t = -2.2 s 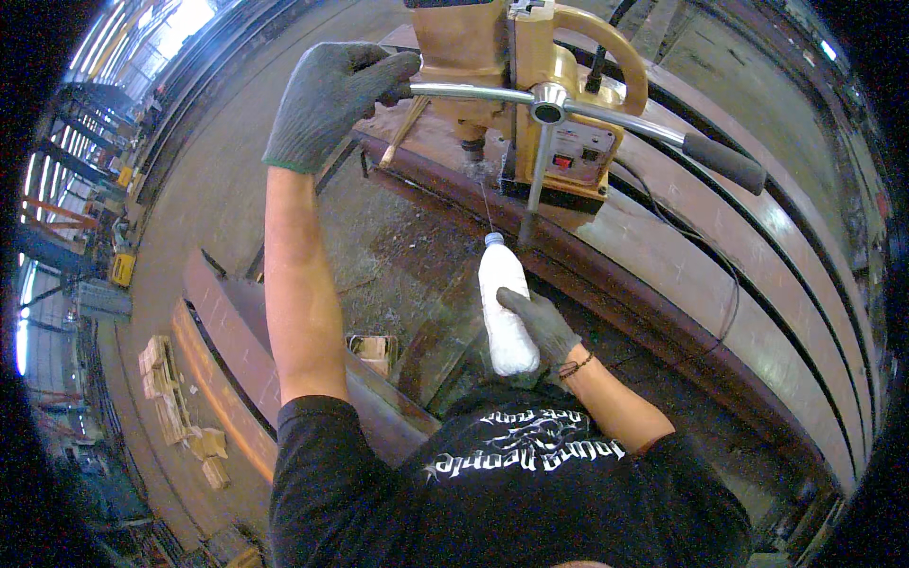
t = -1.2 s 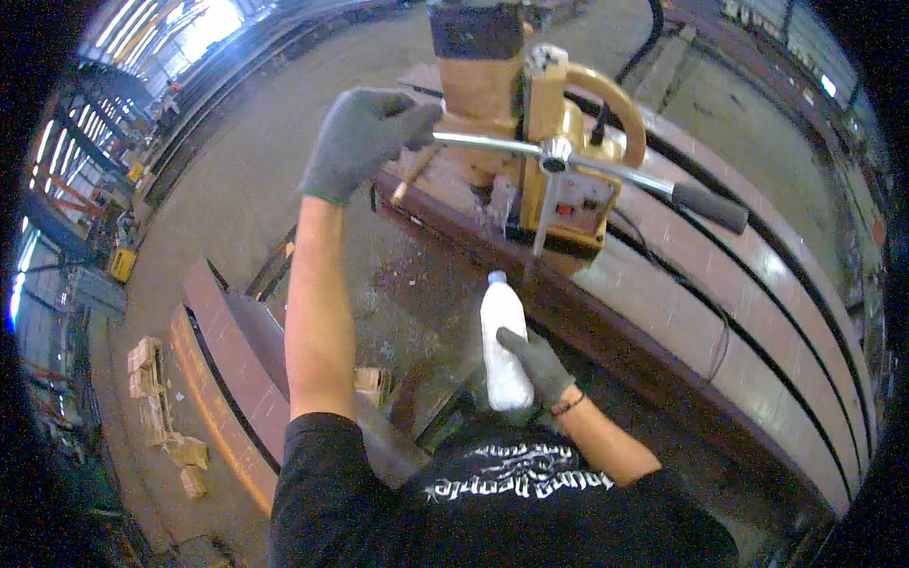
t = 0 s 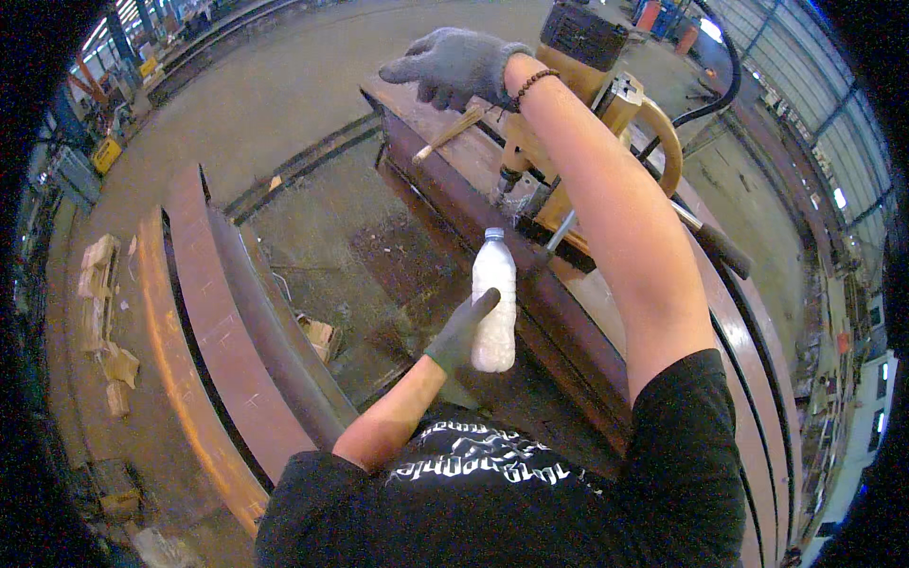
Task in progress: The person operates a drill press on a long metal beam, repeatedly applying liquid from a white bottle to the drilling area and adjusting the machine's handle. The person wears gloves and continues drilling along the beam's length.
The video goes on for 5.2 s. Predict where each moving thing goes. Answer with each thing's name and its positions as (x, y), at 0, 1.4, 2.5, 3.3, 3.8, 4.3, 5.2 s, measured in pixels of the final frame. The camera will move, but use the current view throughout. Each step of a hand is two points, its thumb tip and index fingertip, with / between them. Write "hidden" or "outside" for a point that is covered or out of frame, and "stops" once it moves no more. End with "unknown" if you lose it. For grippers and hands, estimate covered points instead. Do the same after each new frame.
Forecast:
left hand: (494, 288)/(507, 296) (501, 295)/(518, 311) stops
right hand: (387, 84)/(416, 86) (389, 76)/(413, 82) (382, 76)/(410, 81) (397, 91)/(399, 94) (385, 88)/(399, 90) (399, 94)/(399, 94) (394, 100)/(399, 98)

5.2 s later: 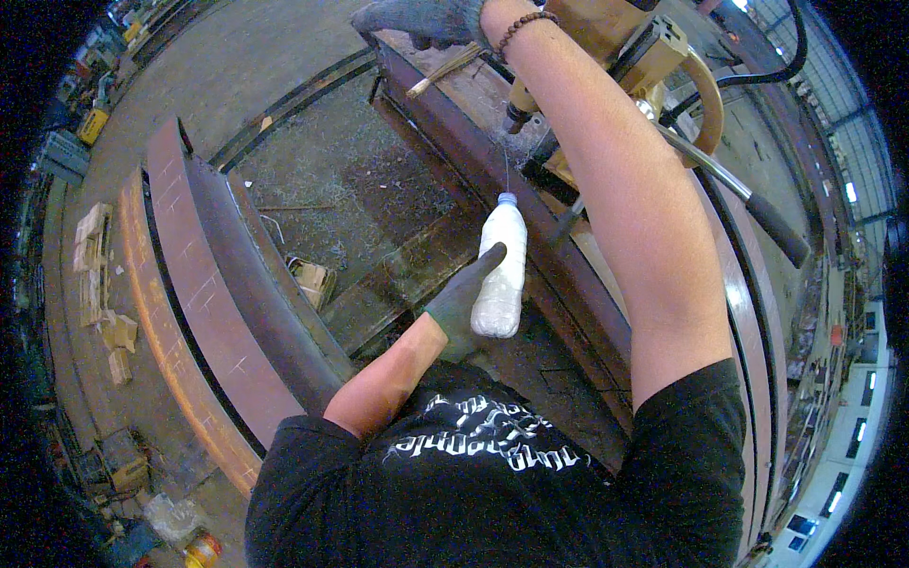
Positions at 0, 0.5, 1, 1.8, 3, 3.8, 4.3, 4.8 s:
right hand: (383, 25)/(390, 24) (379, 24)/(386, 25) (379, 28)/(382, 24) (375, 27)/(393, 24) (373, 30)/(392, 24) (364, 36)/(387, 20) (364, 35)/(387, 17) (362, 46)/(385, 36)

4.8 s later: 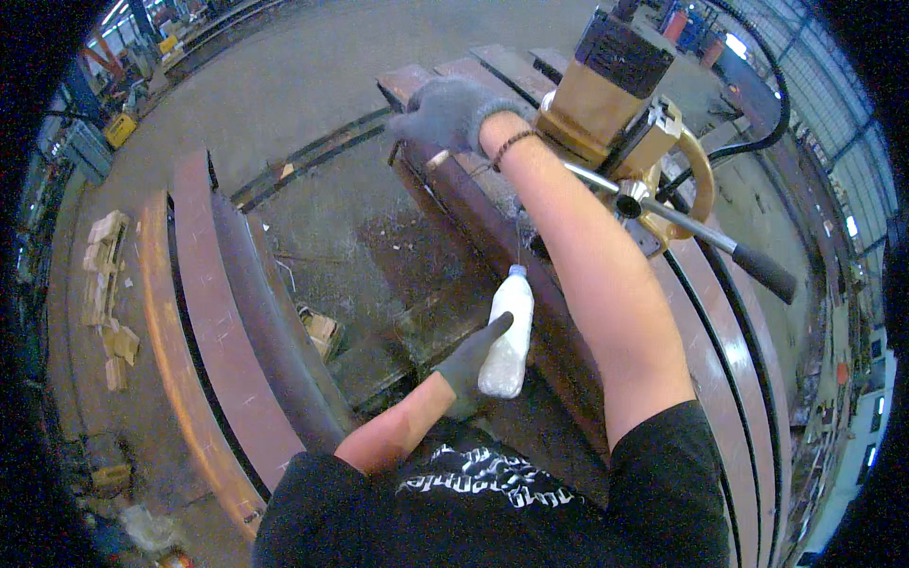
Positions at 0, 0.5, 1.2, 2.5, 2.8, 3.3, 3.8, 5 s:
white plastic bottle with blue cap: (507, 332) (506, 331) (505, 330) (504, 330) (505, 332) (504, 331) (439, 310) (224, 369)
three-spoke chrome drill feed handle: (629, 202) (632, 197) (630, 198) (625, 199) (625, 203) (631, 199) (633, 203) (602, 181)
left hand: (508, 310)/(524, 337) (505, 310)/(521, 331) (504, 312)/(519, 327) (508, 309)/(524, 328) (511, 310)/(523, 329) (504, 317)/(520, 331) (435, 310)/(444, 303) (251, 371)/(217, 374)
right hand: (392, 119)/(411, 109) (388, 118)/(410, 111) (387, 131)/(418, 126) (386, 129)/(419, 123) (383, 131)/(419, 127) (420, 196)/(438, 187) (815, 212)/(810, 193) (580, 241)/(590, 232)

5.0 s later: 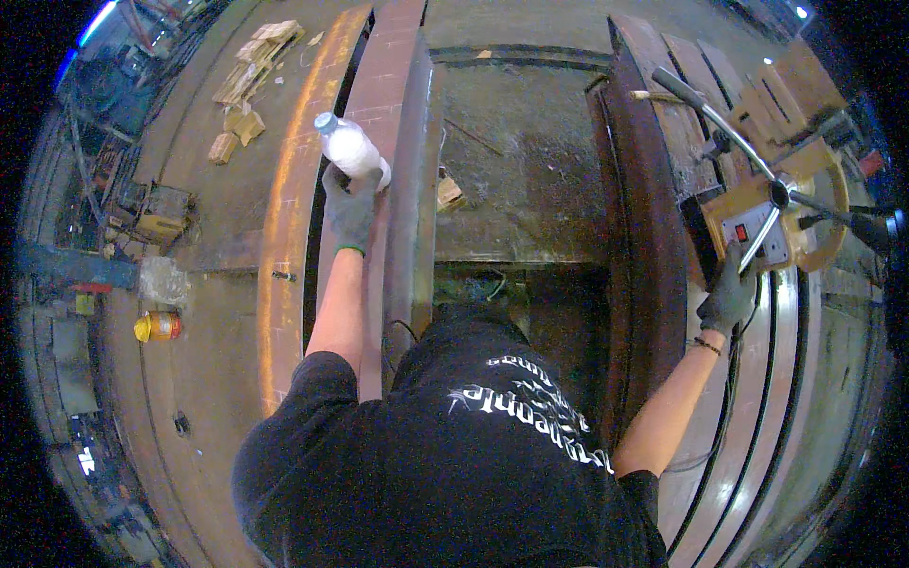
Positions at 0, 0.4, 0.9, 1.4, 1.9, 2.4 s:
small brown stick brush: (665, 97) (665, 97) (673, 107) (676, 88) (616, 163) (604, 179)
left hand: (376, 171)/(339, 160) (502, 190)/(477, 164) (650, 112)/(649, 96) (655, 127)/(641, 121) (587, 193)/(577, 190) (575, 207)/(563, 203)
right hand: (734, 242)/(741, 245) (714, 243)/(717, 248) (708, 255)/(707, 262) (694, 250)/(696, 260) (707, 218)/(731, 239) (712, 222)/(739, 244)

